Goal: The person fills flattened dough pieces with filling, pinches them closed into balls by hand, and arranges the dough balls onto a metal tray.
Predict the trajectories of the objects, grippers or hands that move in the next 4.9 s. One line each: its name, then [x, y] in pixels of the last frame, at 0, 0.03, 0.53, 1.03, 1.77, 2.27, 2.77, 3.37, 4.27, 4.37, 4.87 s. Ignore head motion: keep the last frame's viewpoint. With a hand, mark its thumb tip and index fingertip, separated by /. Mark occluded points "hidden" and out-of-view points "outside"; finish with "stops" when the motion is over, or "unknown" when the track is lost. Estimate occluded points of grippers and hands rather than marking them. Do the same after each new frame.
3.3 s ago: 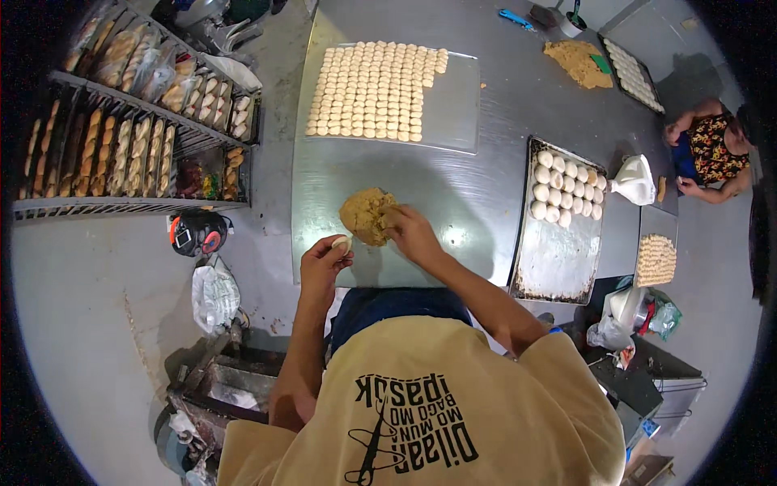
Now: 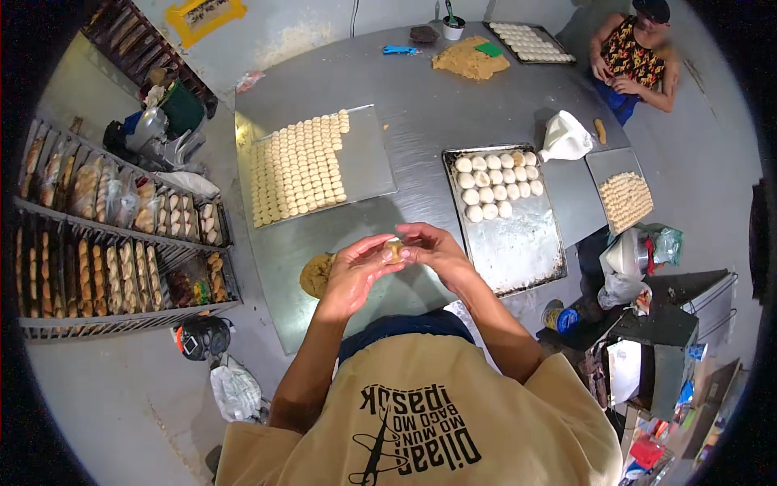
white dough piece with filling: [393, 250] [394, 251] [361, 278] [399, 265] stops
green plastic dough scraper: [489, 50] [489, 50] [489, 50] [489, 50] [489, 50] [489, 50] [489, 50] [489, 50] [480, 46] [494, 44] [429, 157]
left hand: [384, 250]/[393, 237] [383, 250]/[392, 236] [358, 279]/[363, 273] [408, 266]/[405, 262] [498, 220]/[496, 187] unknown
right hand: [410, 246]/[404, 223] [418, 239]/[405, 218] [438, 205]/[398, 205] [417, 243]/[413, 237] [512, 229]/[508, 225] [542, 227]/[540, 217] [519, 269]/[514, 260] [519, 261]/[515, 257] [484, 56]/[483, 50] [496, 48]/[497, 45] [438, 162]/[434, 166]

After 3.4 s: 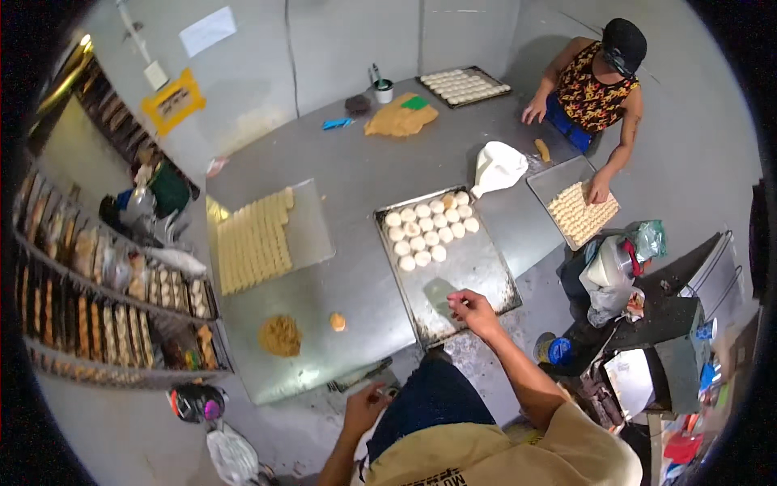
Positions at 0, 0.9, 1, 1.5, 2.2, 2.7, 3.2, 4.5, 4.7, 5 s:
green plastic dough scraper: [414, 103] [399, 104] [411, 98] [346, 216] [289, 340] [275, 332] [277, 318] [233, 324] [224, 324] [219, 342]
left hand: [388, 400]/[383, 386] [375, 324]/[363, 320] [378, 316]/[367, 312] [362, 245]/[341, 214] [293, 359]/[287, 354] [279, 349]/[276, 344] [279, 333]/[276, 328] [239, 326]/[246, 323] [230, 324]/[235, 325] [227, 341]/[231, 344]
right hand: [450, 301]/[449, 299] [403, 112]/[403, 107] [413, 102]/[414, 98] [354, 224]/[353, 230] [294, 276]/[264, 284] [281, 288]/[254, 306] [287, 283]/[268, 300] [250, 314]/[247, 317] [253, 324]/[252, 327] [271, 355]/[263, 332]

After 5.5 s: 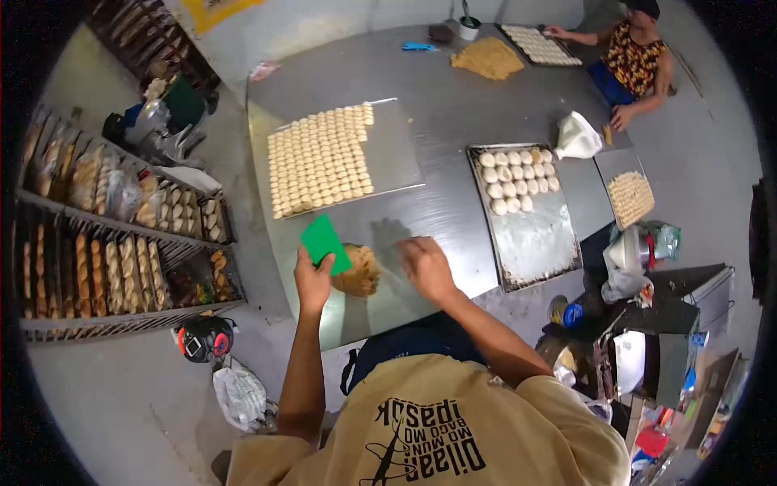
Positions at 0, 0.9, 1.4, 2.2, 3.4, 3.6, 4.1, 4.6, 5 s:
white dough piece with filling: [427, 264] [425, 270] [435, 261] [447, 243] [320, 280] [343, 274] [430, 251] [435, 252] [430, 260]
green plastic dough scraper: [324, 245] [449, 155] stops
left hand: [331, 251]/[323, 244] [404, 234]/[394, 230] [433, 263]/[437, 242] [446, 249]/[444, 235] [310, 280]/[318, 274] [335, 275]/[341, 267] [427, 258]/[427, 241] stops
right hand: [406, 259]/[403, 244] [424, 275]/[421, 260] [438, 265]/[437, 252] [457, 248]/[447, 236] [363, 253]/[358, 248] [372, 256]/[369, 248] [433, 247]/[428, 244] [438, 251]/[433, 239] [433, 257]/[428, 247]

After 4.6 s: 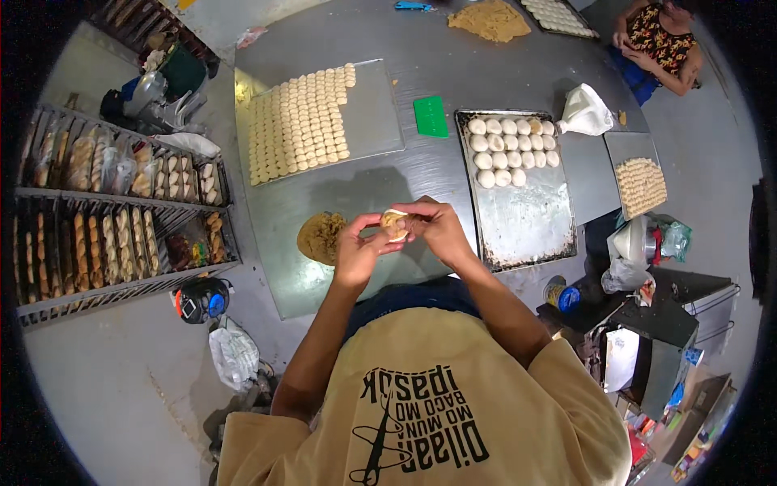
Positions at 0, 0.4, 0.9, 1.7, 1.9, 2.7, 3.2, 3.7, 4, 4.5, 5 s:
white dough piece with filling: [395, 225] [394, 232] [397, 227] [402, 230] [407, 228] [409, 228] [405, 226] [399, 231] [406, 225] [535, 190] [528, 178]
left hand: [390, 228]/[391, 219] [393, 229]/[394, 216] [394, 218]/[401, 219] [404, 229]/[404, 218] [405, 232]/[403, 217] [402, 235]/[407, 225] [397, 244]/[407, 228] [353, 254]/[356, 242] [359, 250]/[360, 244] [441, 221]/[443, 217] [474, 229]/[474, 225]
right hand: [400, 223]/[396, 209] [397, 228]/[394, 217] [399, 224]/[399, 215] [408, 221]/[408, 216] [410, 222]/[409, 219] [415, 230]/[413, 209] [415, 241]/[408, 231] [386, 195]/[400, 168] [406, 231]/[408, 203] [530, 193]/[535, 185] [529, 186]/[536, 177]

